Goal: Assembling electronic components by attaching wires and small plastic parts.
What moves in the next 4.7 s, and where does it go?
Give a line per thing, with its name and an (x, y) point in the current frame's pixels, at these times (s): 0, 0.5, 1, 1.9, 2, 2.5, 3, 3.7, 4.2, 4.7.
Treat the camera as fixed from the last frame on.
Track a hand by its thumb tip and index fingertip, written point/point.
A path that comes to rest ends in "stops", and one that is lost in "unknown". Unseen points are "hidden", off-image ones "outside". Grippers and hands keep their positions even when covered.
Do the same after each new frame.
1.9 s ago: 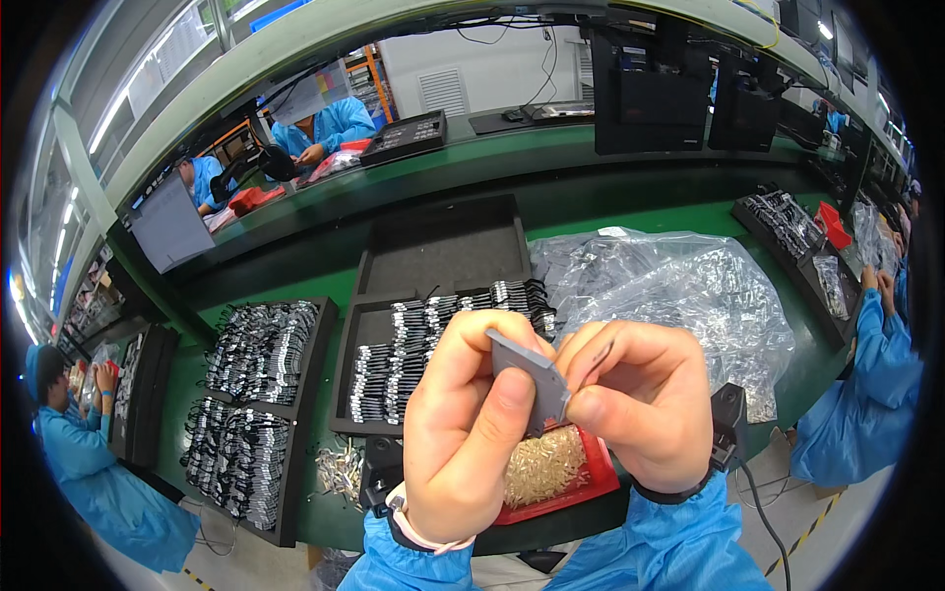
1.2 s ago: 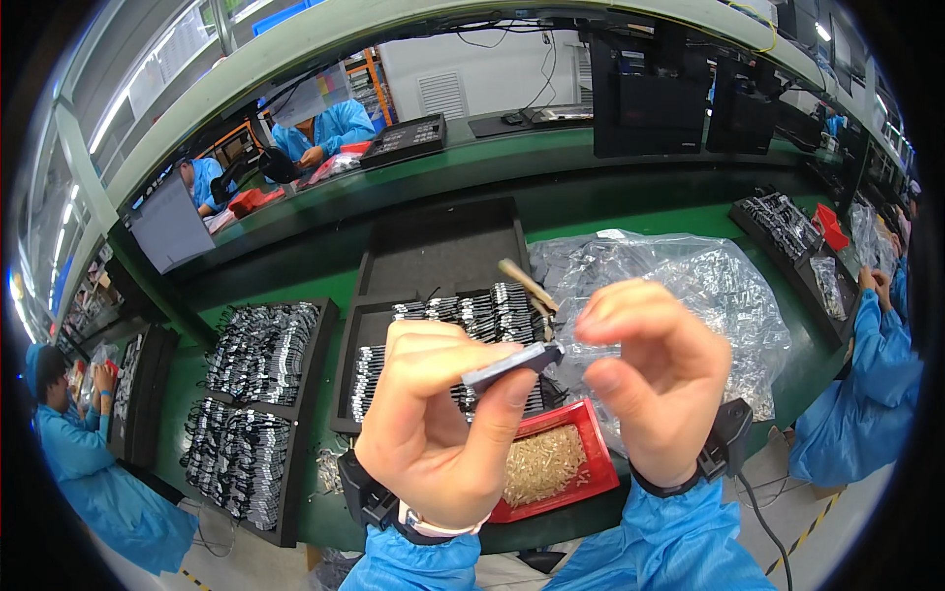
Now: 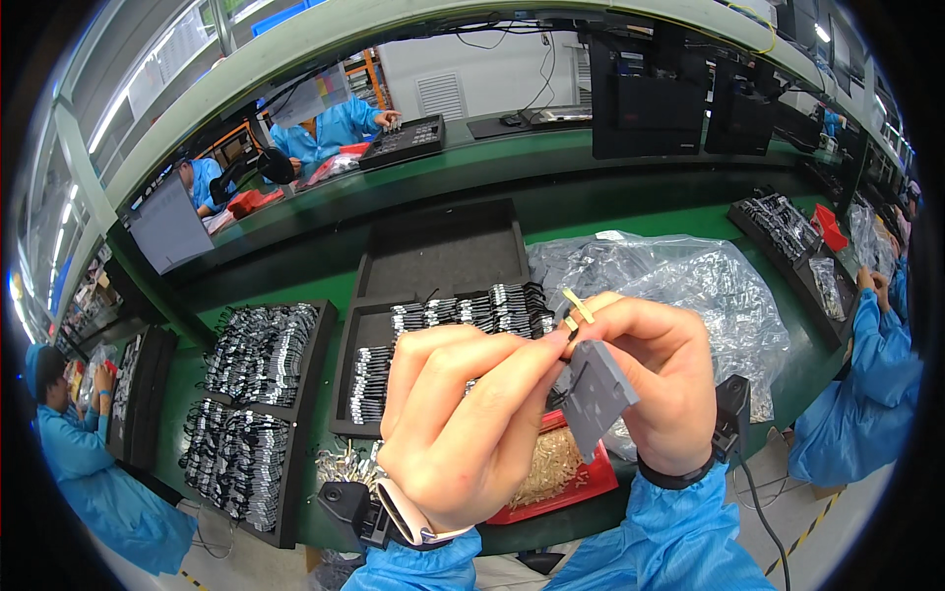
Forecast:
gray plastic plate: (596, 396) (583, 404) (556, 424) (564, 435) (563, 438) (605, 375) (612, 364) (612, 364) (684, 308) (744, 308)
black flex cable: (571, 328) (560, 356) (556, 367) (565, 377) (561, 380) (567, 353) (578, 333) (573, 337) (632, 311) (693, 303)
left hand: (535, 360)/(550, 338) (517, 356)/(523, 338) (525, 358)/(534, 334) (529, 371)/(543, 346) (529, 373)/(539, 352) (521, 363)/(539, 347) (535, 364)/(558, 342) (529, 358)/(554, 346) (552, 407)/(553, 396) (563, 426)/(563, 422)
right hand: (582, 358)/(568, 340) (580, 371)/(576, 358) (564, 386)/(575, 369) (579, 391)/(590, 385) (577, 395)/(589, 383) (603, 339)/(585, 326) (608, 329)/(590, 317) (613, 329)/(588, 315) (691, 283)/(667, 262) (765, 290)/(722, 249)

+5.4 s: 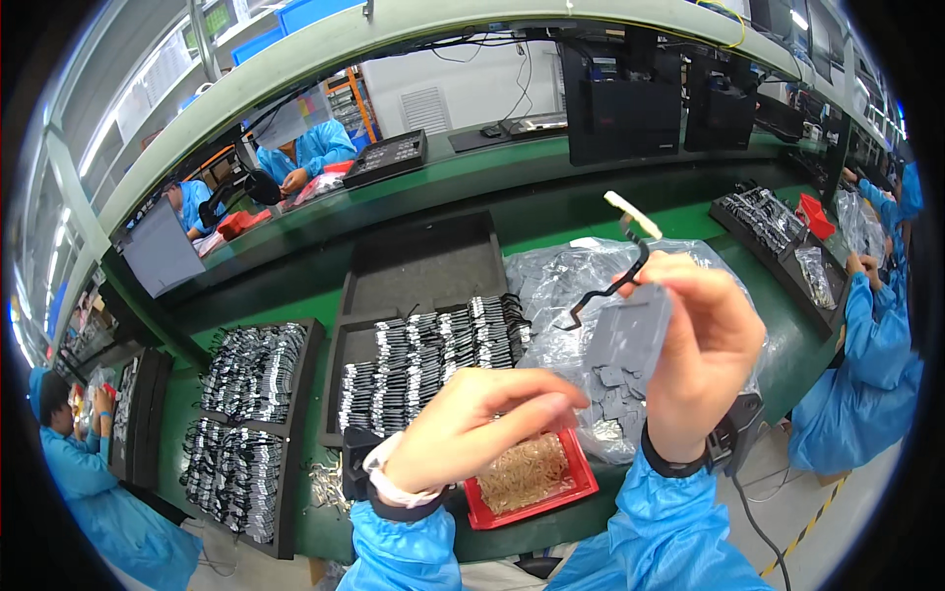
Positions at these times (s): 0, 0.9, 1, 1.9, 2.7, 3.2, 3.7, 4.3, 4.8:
gray plastic plate: (629, 337) (479, 374) (486, 380) (491, 378) (495, 373) (501, 370) (503, 375) (527, 352) (526, 363)
black flex cable: (625, 276) (507, 379) (516, 378) (520, 358) (521, 354) (530, 355) (531, 356) (566, 334) (571, 340)
left hand: (564, 399)/(574, 403) (473, 392)/(469, 380) (480, 399)/(476, 384) (495, 402)/(481, 381) (509, 408)/(488, 377) (507, 404)/(493, 375) (531, 402)/(513, 359) (527, 397)/(510, 355) (515, 396)/(506, 365)
right hand: (640, 297)/(648, 270) (535, 407)/(527, 361) (536, 413)/(524, 370) (524, 399)/(537, 374) (527, 393)/(538, 377) (526, 383)/(532, 357) (526, 381)/(537, 362) (543, 363)/(558, 338) (558, 354)/(560, 333)

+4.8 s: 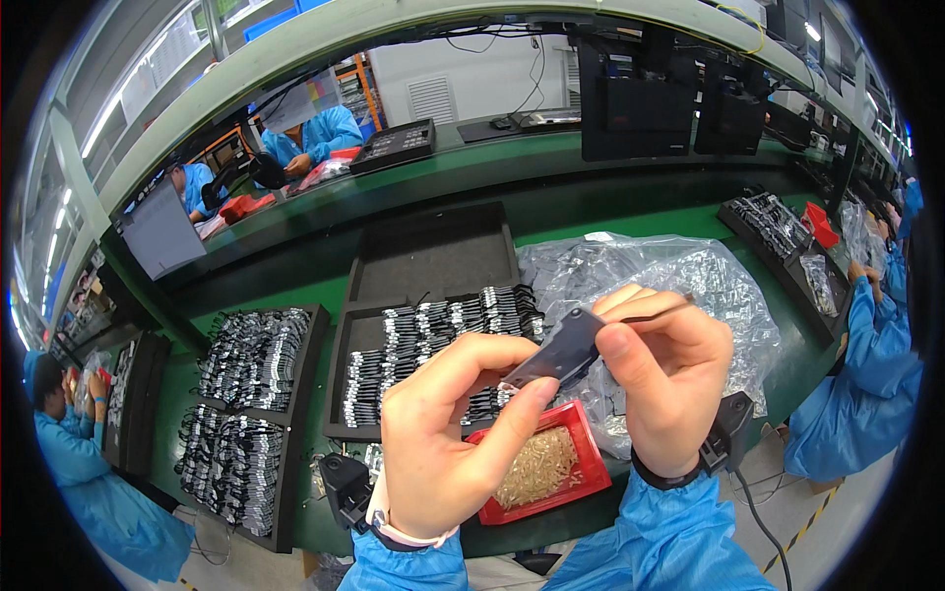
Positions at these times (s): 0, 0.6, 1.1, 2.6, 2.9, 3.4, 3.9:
gray plastic plate: (558, 352) (571, 339) (599, 327) (616, 308) (641, 293) (613, 313) (578, 364)
black flex cable: (604, 329) (615, 330) (620, 337) (644, 314) (661, 304) (657, 317) (619, 380)
left hand: (544, 386)/(537, 354) (522, 381)/(517, 344) (540, 384)/(530, 358) (494, 371)/(493, 362) (525, 430)/(526, 426) (525, 359)/(530, 339) (522, 389)/(496, 354)
right hand: (592, 343)/(594, 321) (572, 374)/(592, 260) (565, 371)/(570, 329) (583, 347)/(583, 315) (614, 318)/(616, 282) (596, 332)/(593, 301) (552, 392)/(558, 342)

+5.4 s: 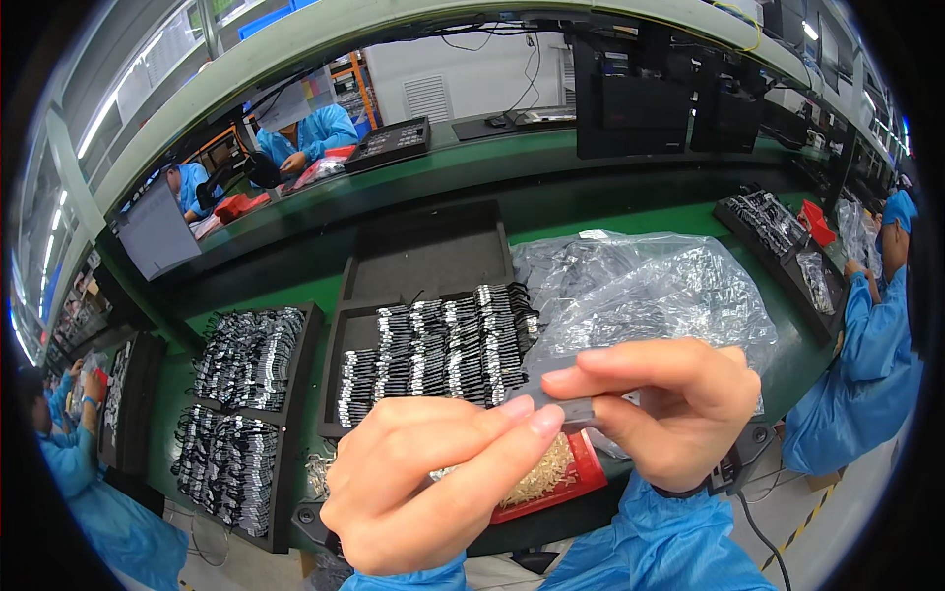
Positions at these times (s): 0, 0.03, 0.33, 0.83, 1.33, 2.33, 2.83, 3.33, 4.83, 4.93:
gray plastic plate: (552, 393) (554, 394) (577, 419) (579, 422) (588, 374) (592, 388) (584, 405) (578, 389) (557, 392) (537, 388)
left hand: (531, 430)/(538, 411) (530, 430)/(536, 411) (535, 424)/(545, 411) (536, 426)/(552, 404) (539, 428)/(558, 382) (542, 397)/(551, 358) (518, 392)/(519, 355) (502, 384)/(503, 352) (463, 348)/(461, 331) (452, 351)/(447, 336)
right hand: (576, 406)/(575, 368) (577, 400)/(580, 355) (578, 409)/(577, 384) (580, 409)/(580, 390) (574, 392)/(586, 362) (580, 400)/(588, 370) (578, 406)/(582, 382) (584, 395)/(587, 374) (564, 347)/(545, 344) (552, 338)/(535, 337)

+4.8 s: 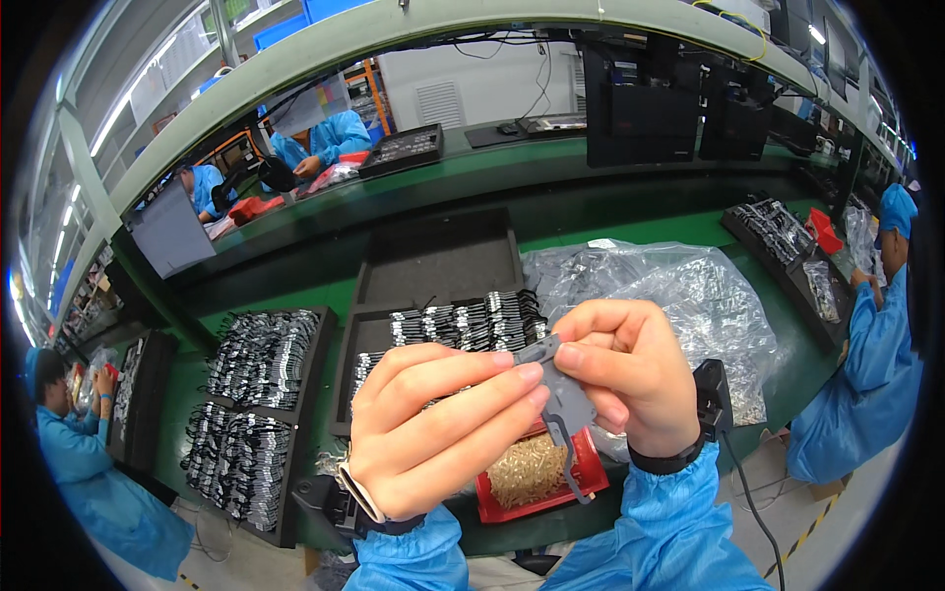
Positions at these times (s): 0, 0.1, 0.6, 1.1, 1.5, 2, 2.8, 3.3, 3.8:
gray plastic plate: (560, 393) (542, 389) (377, 333) hidden hidden hidden hidden hidden hidden
black flex cable: (563, 434) (570, 432) (408, 315) hidden hidden hidden hidden hidden hidden
left hand: (474, 352)/(473, 336) (464, 354)/(459, 340) (364, 334)/(362, 330) (372, 349)/(369, 347) (383, 383)/(380, 374) (409, 463)/(413, 451) (406, 467)/(405, 460) (396, 459)/(398, 450) (390, 424)/(393, 418)
right hand: (566, 351)/(549, 348) (555, 342)/(540, 342) (650, 301)/(625, 290) (682, 310)/(654, 286) (691, 303)/(660, 289) (678, 318)/(649, 315) (671, 322)/(644, 321) (672, 323)/(645, 322) (603, 363)/(581, 360)

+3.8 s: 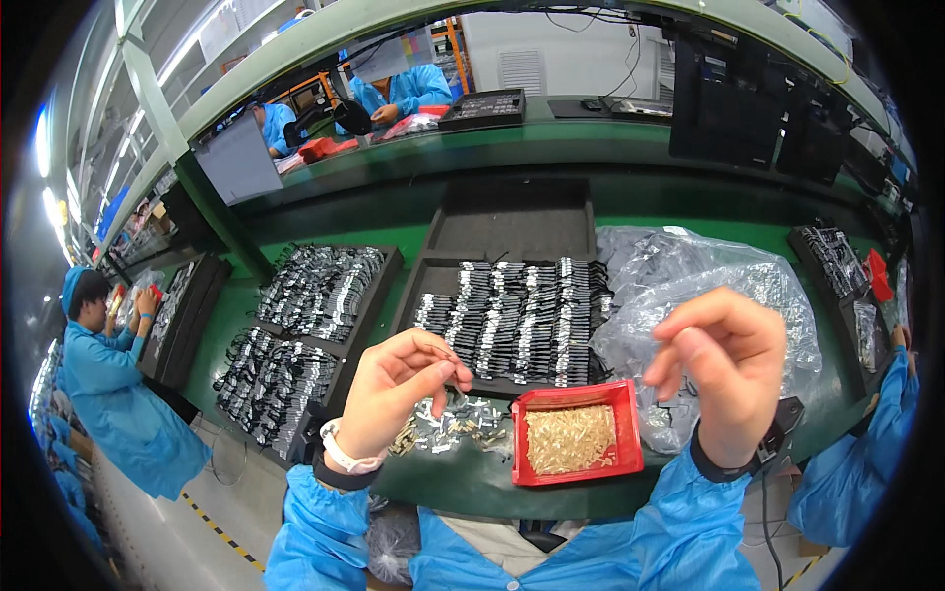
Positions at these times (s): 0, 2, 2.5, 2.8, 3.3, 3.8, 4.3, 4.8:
black flex cable: (455, 378) (625, 343) (616, 356) (626, 352) (610, 359) (615, 379) (755, 321) (868, 337)
left hand: (448, 367)/(452, 361) (588, 329)/(592, 315) (597, 343)/(605, 326) (586, 348)/(596, 334) (578, 359)/(582, 345) (578, 359)/(575, 350) (591, 402)/(591, 397) (662, 404)/(671, 395)
right hand: (680, 335)/(659, 328) (634, 363)/(620, 354) (622, 365)/(624, 344) (623, 365)/(622, 339) (623, 359)/(621, 336) (625, 373)/(624, 351) (753, 325)/(779, 307) (884, 348)/(890, 330)

